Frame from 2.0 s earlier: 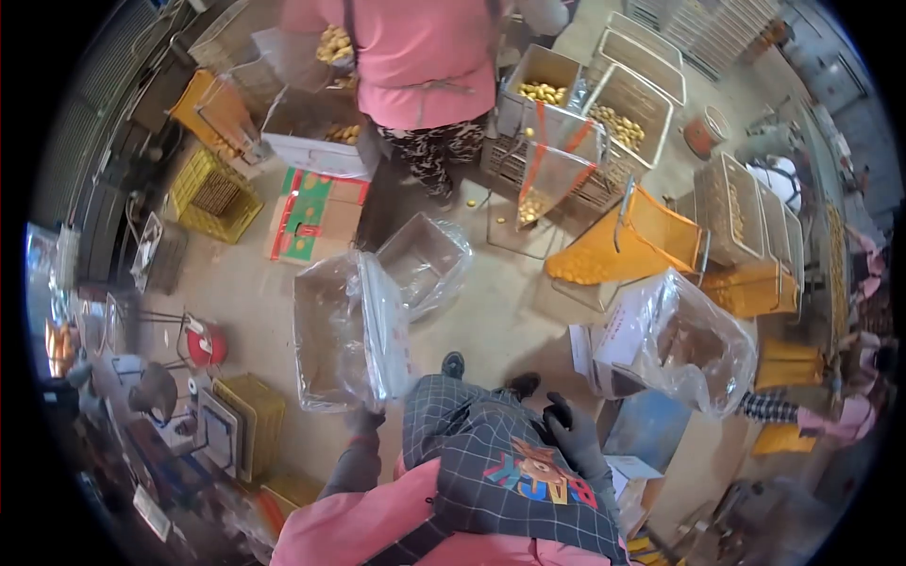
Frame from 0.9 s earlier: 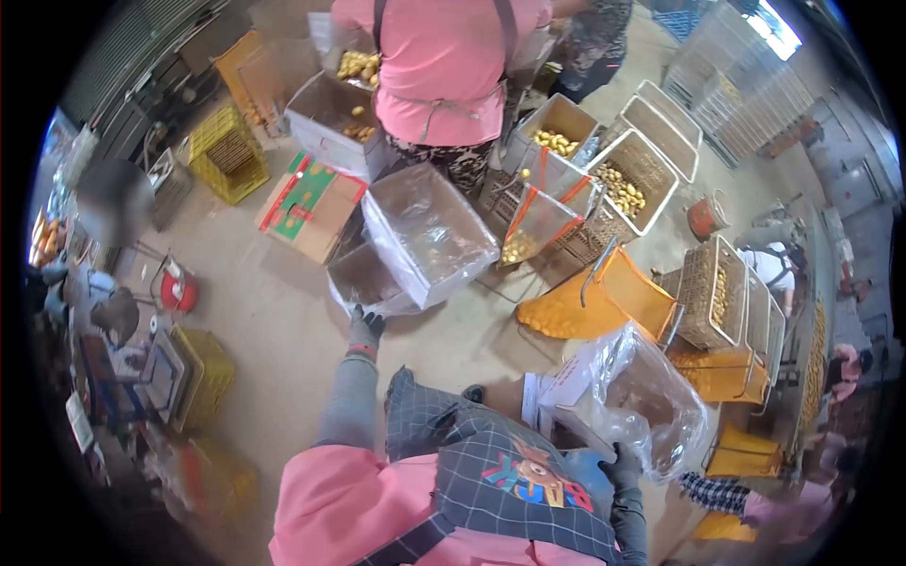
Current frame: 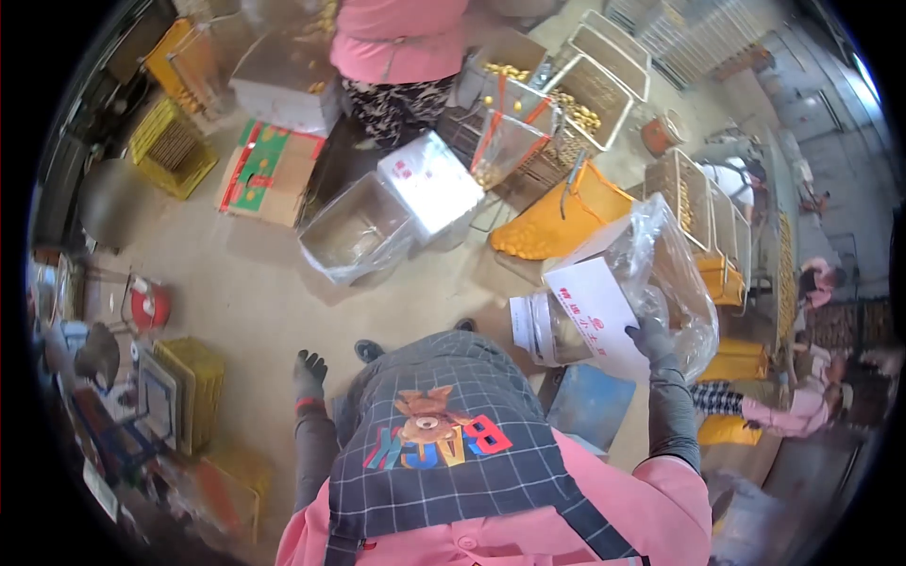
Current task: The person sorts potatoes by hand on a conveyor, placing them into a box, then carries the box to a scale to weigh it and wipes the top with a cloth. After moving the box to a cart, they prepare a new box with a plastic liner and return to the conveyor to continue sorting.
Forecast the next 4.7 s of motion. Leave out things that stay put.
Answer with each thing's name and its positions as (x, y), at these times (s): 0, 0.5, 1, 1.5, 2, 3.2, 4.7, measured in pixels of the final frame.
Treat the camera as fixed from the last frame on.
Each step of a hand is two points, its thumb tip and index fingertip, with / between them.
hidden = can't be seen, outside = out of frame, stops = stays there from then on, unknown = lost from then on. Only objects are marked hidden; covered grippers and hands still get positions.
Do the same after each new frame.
white cardboard box with plastic liner: (633, 297) (643, 307) (561, 272) (654, 320) (634, 313) (649, 310) (690, 336)
left hand: (301, 353)/(307, 350) (344, 305)/(349, 303) (468, 317)/(459, 302) (544, 308)/(542, 304) (561, 292)/(555, 280) (562, 242)/(558, 229) (609, 314)/(594, 299)
right hand: (628, 329)/(635, 316) (627, 383)/(629, 368) (558, 352)/(547, 345) (644, 381)/(651, 365) (638, 392)/(639, 399) (661, 333)/(669, 329) (650, 399)/(645, 394)

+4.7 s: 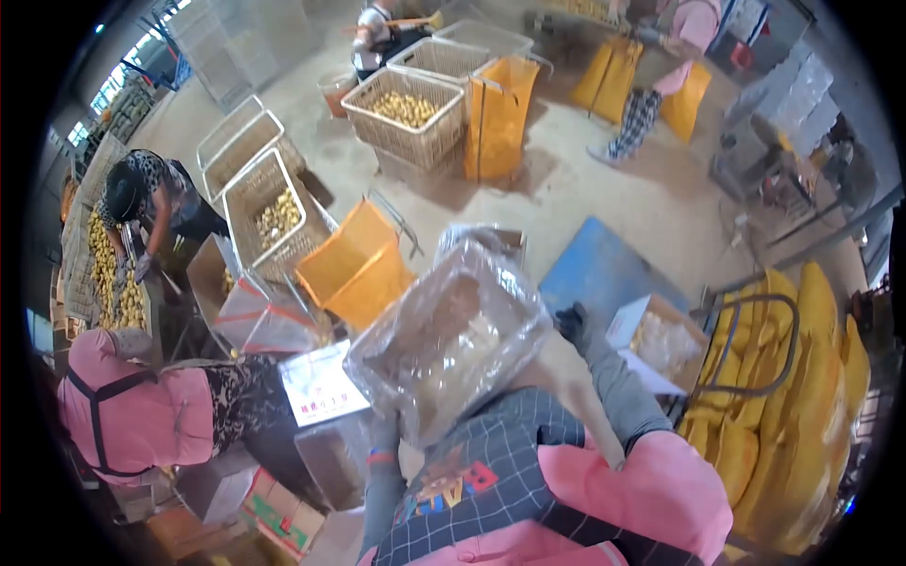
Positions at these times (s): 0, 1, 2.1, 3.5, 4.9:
white cardboard box with plastic liner: (450, 340) (459, 331) (403, 337) (292, 553) hidden
left hand: (403, 405)/(391, 400) (398, 411)/(389, 402) (396, 549)/(400, 545) outside (199, 550)/(201, 551)
right hand: (576, 305)/(567, 308) (556, 315)/(555, 312) (425, 322)/(416, 310) outside (147, 478)/(148, 469)

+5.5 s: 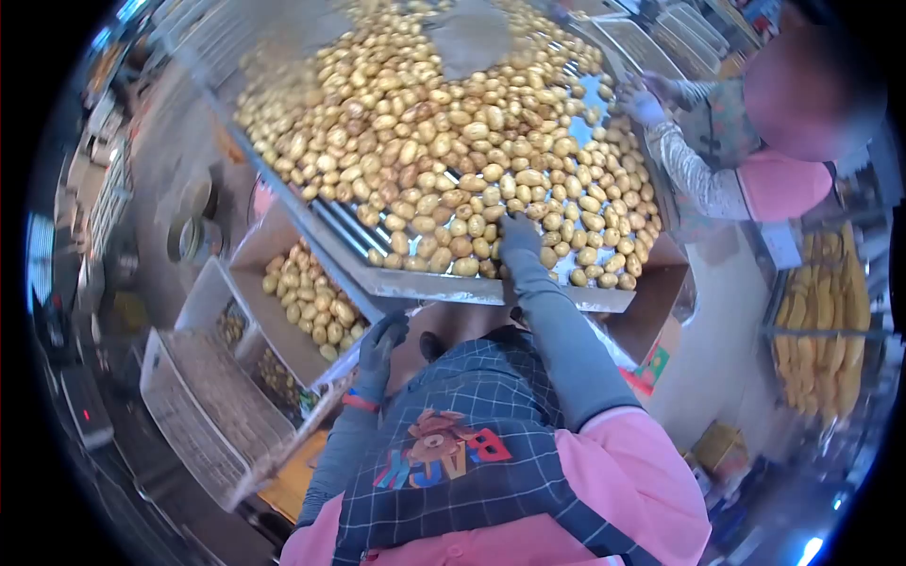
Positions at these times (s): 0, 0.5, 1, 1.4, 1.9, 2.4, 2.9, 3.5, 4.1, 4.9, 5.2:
handful of yellow potatoes: hidden hidden (514, 250) (540, 235) (529, 223) (326, 233) hidden hidden hidden hidden hidden
large yellow potato: hidden hidden hidden hidden hidden hidden (470, 167) (468, 171) (534, 217) (490, 117) (425, 175)
handful of yellow potatoes: hidden hidden hidden hidden hidden hidden hidden hidden hidden (445, 137) (418, 168)
left hand: (394, 330)/(398, 317) (433, 260)/(458, 260) (534, 271)/(541, 249) (552, 236)/(560, 236) (540, 237)/(544, 224) (340, 217)/(359, 220) (342, 264)/(354, 266) (439, 236)/(434, 232) (444, 264)/(434, 258) (418, 145)/(417, 143) (445, 216)/(448, 210)
right hand: (507, 236)/(506, 222) (520, 182)/(527, 175) (558, 217)/(562, 204) (548, 223)/(556, 212) (588, 207)/(588, 209) (524, 226)/(522, 217) (491, 172)/(491, 165) (479, 182)/(477, 162) (546, 202)/(531, 205) (437, 142)/(452, 130) (418, 178)/(417, 161)

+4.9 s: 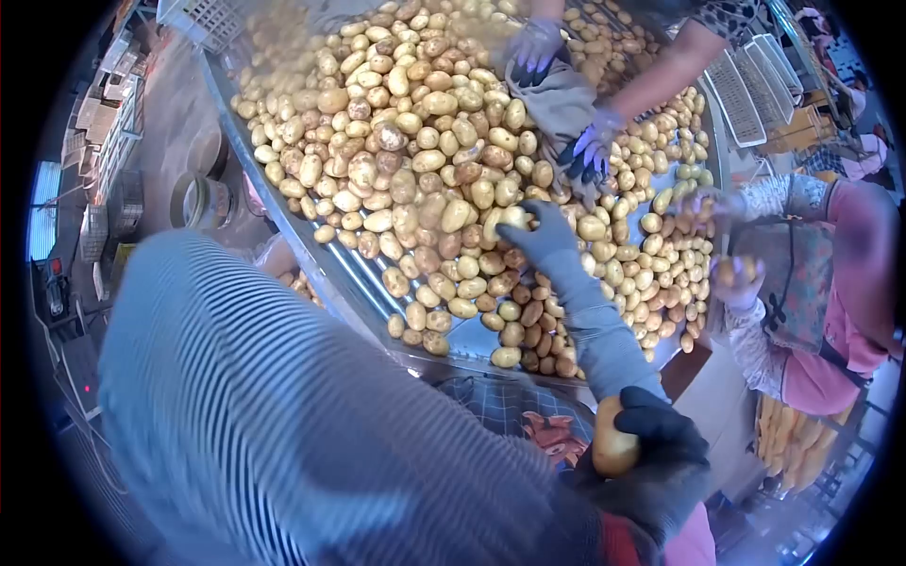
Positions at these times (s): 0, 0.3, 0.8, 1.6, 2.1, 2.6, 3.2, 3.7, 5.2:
large yellow potato: (614, 436) (488, 337) (590, 489) (362, 368) hidden hidden hidden hidden hidden
handful of yellow potatoes: (512, 219) (470, 252) (488, 293) (476, 374) hidden hidden hidden hidden hidden
large yellow potato: hidden hidden hidden hidden hidden (394, 196) (400, 171) hidden hidden
left hand: (506, 441)/(503, 424) (506, 422)/(510, 401) (478, 498)/(471, 472) (375, 378)/(377, 358) (346, 303)/(341, 283) (423, 237)/(415, 241) (402, 179)/(389, 166) (264, 263)/(254, 253) (254, 308)/(255, 288)
right hand: (502, 231)/(522, 205) (468, 269)/(469, 236) (483, 316)/(490, 275) (474, 382)/(469, 367) (448, 365)/(448, 339) (551, 330)/(548, 321) (546, 319)/(542, 314) (530, 318)/(533, 311) (437, 366)/(424, 354)

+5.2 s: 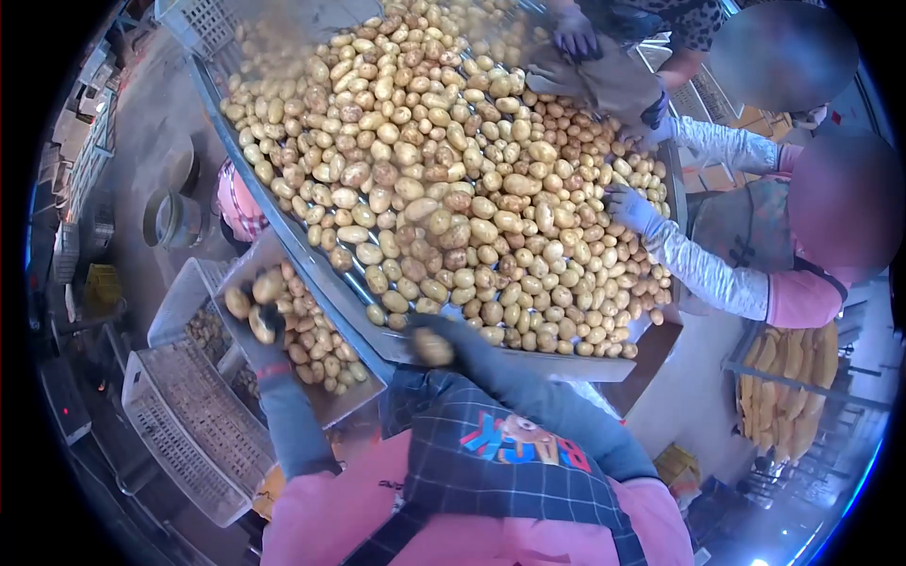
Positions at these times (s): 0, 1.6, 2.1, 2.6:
large yellow potato: (432, 347) (402, 257) (287, 362) hidden
left hand: (248, 294)/(248, 276) (418, 264)/(413, 242) (295, 353)/(288, 346) (304, 366)/(296, 356)
right hand: (434, 329)/(419, 323) (603, 183)/(612, 177) (407, 337)/(387, 311) (496, 359)/(494, 336)

